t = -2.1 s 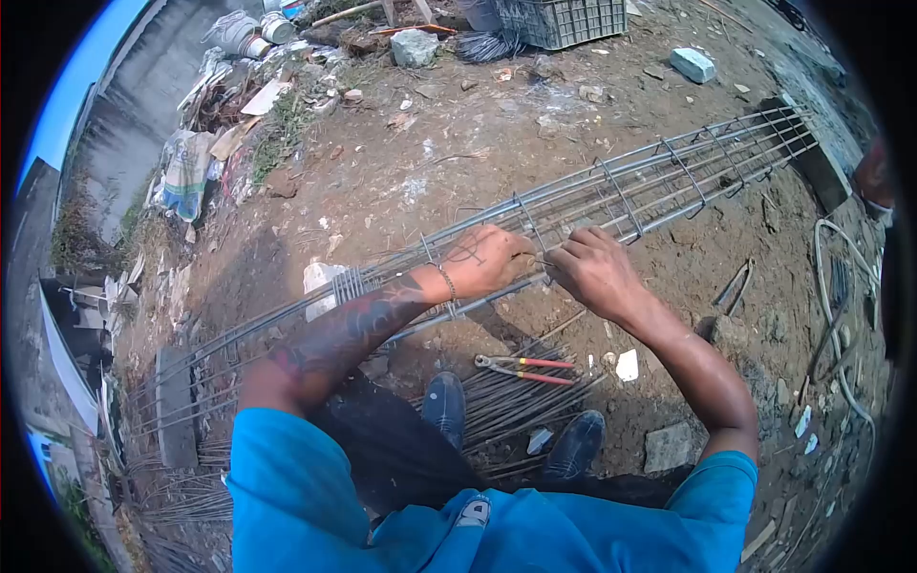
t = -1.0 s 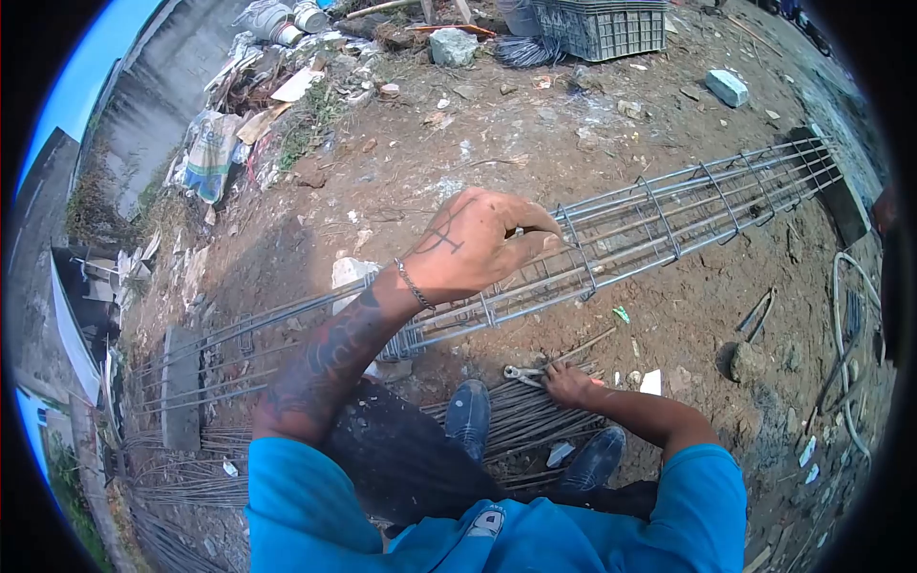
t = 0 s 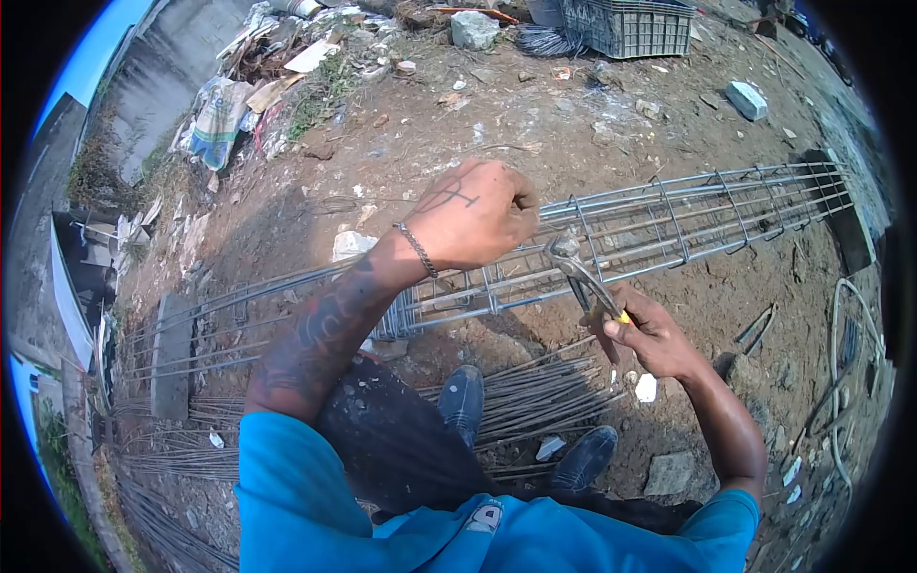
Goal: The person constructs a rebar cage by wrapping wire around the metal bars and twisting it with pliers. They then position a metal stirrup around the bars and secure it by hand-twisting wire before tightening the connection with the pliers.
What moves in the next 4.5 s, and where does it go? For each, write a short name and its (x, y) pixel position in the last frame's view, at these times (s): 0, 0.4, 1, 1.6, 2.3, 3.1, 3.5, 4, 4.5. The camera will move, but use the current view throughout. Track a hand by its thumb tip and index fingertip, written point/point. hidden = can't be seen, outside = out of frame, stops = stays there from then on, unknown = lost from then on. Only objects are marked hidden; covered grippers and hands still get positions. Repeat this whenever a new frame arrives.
red-handled pliers: (590, 289) (596, 287) (604, 294) (590, 362) (582, 357) (611, 369) stops
thin tie wire: (542, 223) (531, 228) (559, 248) (545, 315) (567, 263) (601, 267) (624, 271) (620, 238) (613, 257)
left hand: (528, 217)/(520, 210) (533, 223)/(516, 215) (552, 236)/(541, 235) (547, 312)/(538, 309) (566, 265)/(561, 257) (588, 256)/(590, 247) (606, 268)/(599, 261) (592, 231)/(587, 226) (592, 254)/(582, 251)
right hand: (608, 328)/(597, 321) (607, 317)/(607, 312) (601, 332)/(622, 336) (590, 396)/(597, 397) (590, 375)/(584, 367) (614, 279)/(621, 280) (650, 293)/(634, 287) (647, 269)/(648, 253) (650, 269)/(646, 238)

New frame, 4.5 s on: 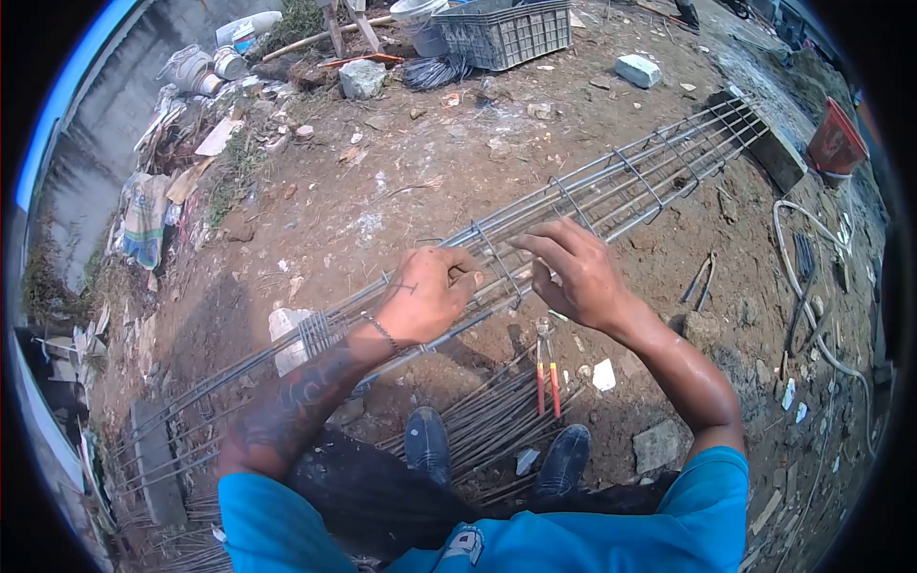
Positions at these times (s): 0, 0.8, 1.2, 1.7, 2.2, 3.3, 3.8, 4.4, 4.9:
thin tie wire: (499, 275) (493, 281) (497, 291) (499, 284) (485, 290) (527, 250) (530, 256) (426, 234) (488, 320)
left hand: (477, 279)/(470, 278) (485, 290)/(484, 284) (485, 302)/(481, 298) (481, 301)/(479, 294) (477, 306)/(479, 298) (477, 310)/(475, 300) (475, 311)/(473, 305) (409, 151)/(422, 154) (386, 271)/(382, 276)
right hand: (540, 274)/(522, 248) (520, 299)/(511, 288) (512, 306)/(517, 300) (516, 291)/(517, 258) (507, 311)/(501, 295) (605, 186)/(576, 183) (617, 182)/(581, 174) (431, 256)/(421, 236) (486, 320)/(486, 324)

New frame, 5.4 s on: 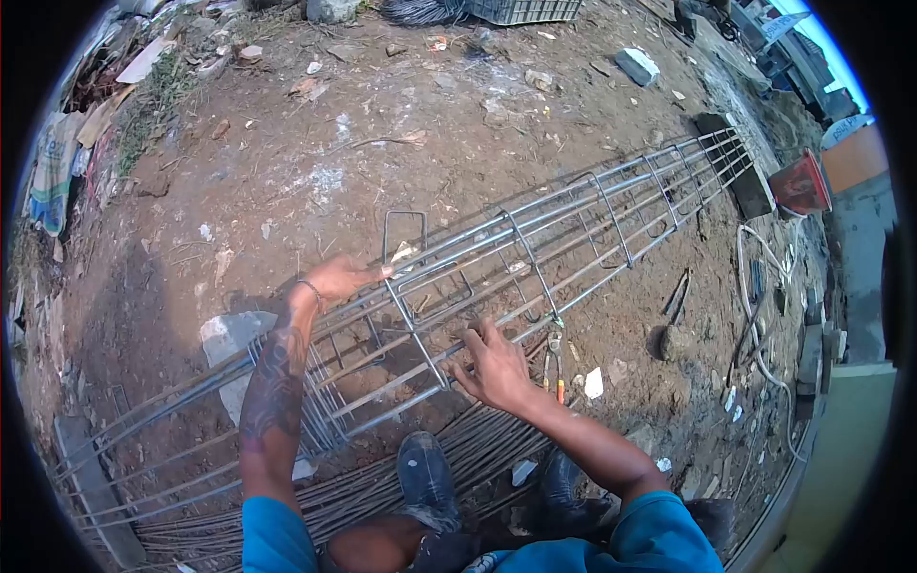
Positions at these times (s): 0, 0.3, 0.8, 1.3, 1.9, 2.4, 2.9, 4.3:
thin tie wire: (461, 348) (465, 349) (504, 343) (490, 340) (495, 334) (486, 327) (430, 277) (403, 262)
left hand: (387, 274)/(370, 283) (392, 270)/(365, 288) (398, 271)/(362, 284) (396, 272)/(362, 290) (391, 265)/(365, 283) (393, 264)/(359, 286) (391, 267)/(361, 295) (407, 258)/(406, 256)
right hand: (457, 366)/(469, 337) (460, 365)/(467, 337) (494, 349)/(505, 325) (485, 349)/(497, 324) (487, 349)/(502, 322) (497, 344)/(495, 316) (474, 291)/(455, 279) (409, 270)/(406, 273)

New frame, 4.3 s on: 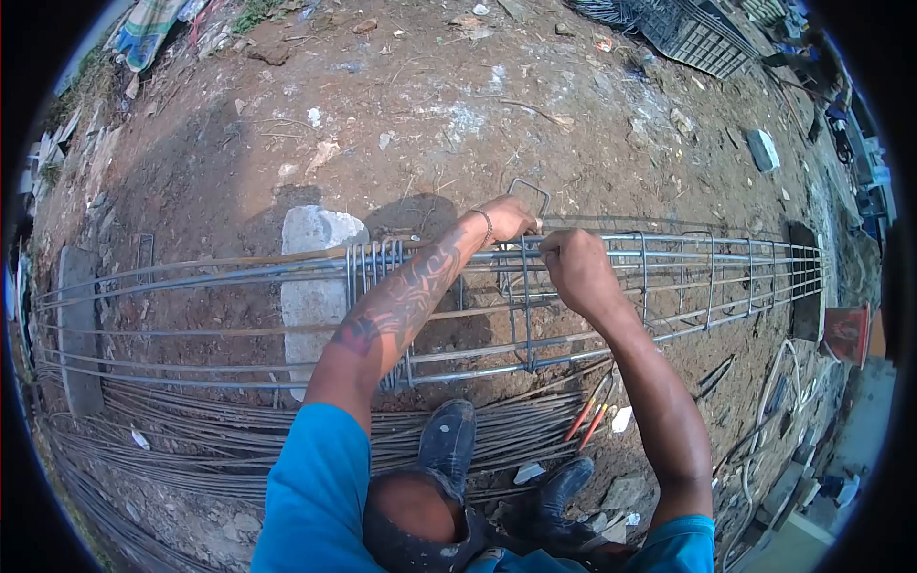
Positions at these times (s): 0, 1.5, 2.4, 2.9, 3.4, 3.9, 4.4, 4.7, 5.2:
thin tie wire: (540, 238) (522, 233) (508, 236) (510, 233) (514, 238) (528, 242) (530, 240) (526, 238) (520, 227)
left hand: (539, 234)/(533, 231) (517, 231)/(517, 226) (493, 250)/(485, 230) (495, 245)/(494, 233) (492, 244)/(479, 240) (515, 237)/(510, 233) (516, 227)/(505, 225) (523, 213)/(515, 212) (516, 210)/(498, 205)
right hand: (557, 250)/(550, 251) (527, 249)/(529, 229) (520, 237)/(524, 237) (516, 239)/(525, 242) (526, 248)/(531, 239) (549, 258)/(543, 259) (549, 258)/(547, 264) (551, 266)/(547, 265) (553, 243)/(548, 243)

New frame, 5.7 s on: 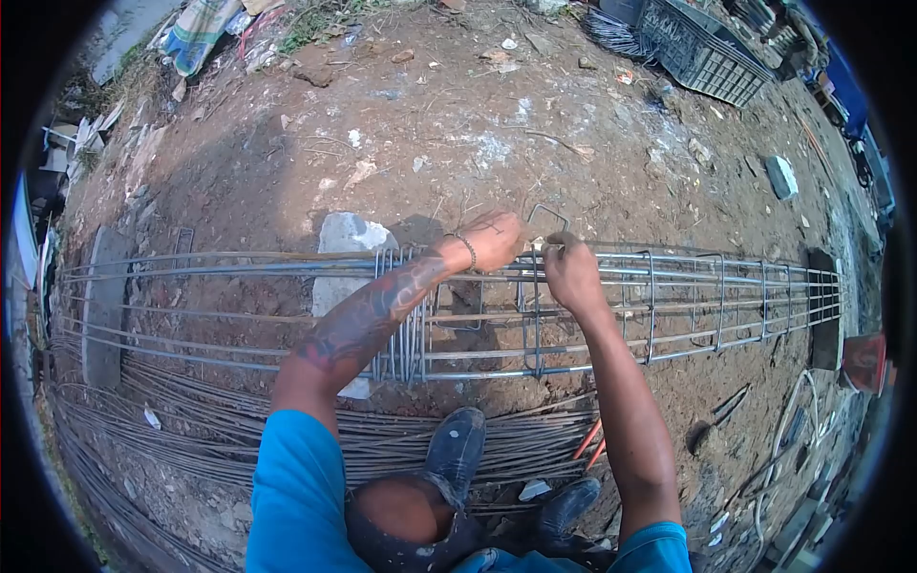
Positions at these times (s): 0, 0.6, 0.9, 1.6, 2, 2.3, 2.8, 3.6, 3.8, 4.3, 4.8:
thin tie wire: (536, 244) (512, 248) (520, 246) (513, 242) (523, 239) (512, 243) (513, 245) (531, 253) (528, 250) (526, 248) (525, 242)
left hand: (521, 244)/(518, 240) (502, 247)/(498, 246) (519, 252)/(507, 258) (522, 249)/(518, 257) (523, 249)/(522, 262) (520, 253)/(518, 262) (514, 253)/(512, 259) (536, 248)/(516, 258) (524, 249)/(508, 254) (522, 250)/(509, 254) (526, 241)/(516, 243)
right hand: (551, 247)/(551, 242) (524, 255)/(531, 248) (526, 253)/(534, 248) (524, 249)/(532, 245) (539, 236)/(546, 234) (519, 253)/(526, 251) (526, 254)/(532, 247) (537, 267)/(543, 248) (534, 264)/(542, 249) (529, 256)/(540, 240) (534, 253)/(541, 240)

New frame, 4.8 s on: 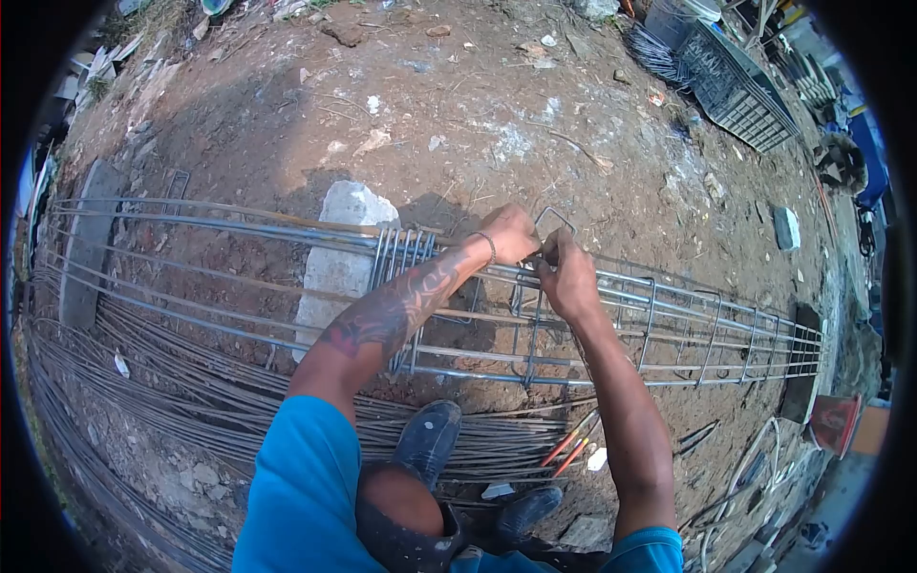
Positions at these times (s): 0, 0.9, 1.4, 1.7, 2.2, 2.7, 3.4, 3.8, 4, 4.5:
red-handled pliers: (576, 441) (576, 441) (576, 441) (576, 441) (576, 441) (576, 441) (560, 414) (595, 439) (615, 471) (625, 265)
thin tie wire: (542, 249) (554, 252) (547, 220) (545, 216) (544, 204) (550, 204) (559, 199) (559, 199) (559, 199) (557, 186)
left hand: (538, 246)/(526, 245) (536, 252)/(539, 248) (540, 257)/(535, 248) (542, 236)/(538, 238) (542, 228)/(532, 240) (540, 234)/(526, 241) (551, 261)/(532, 234) (527, 262)/(511, 241) (568, 231)/(532, 248) (560, 229)/(519, 257)
right hand: (545, 261)/(555, 250) (582, 244)/(581, 251) (552, 223)/(554, 216) (558, 214)/(549, 185) (548, 261)/(554, 253) (544, 256)/(554, 249) (553, 439)/(567, 431) (595, 457)/(594, 452) (618, 491)/(614, 480) (655, 286)/(648, 281)

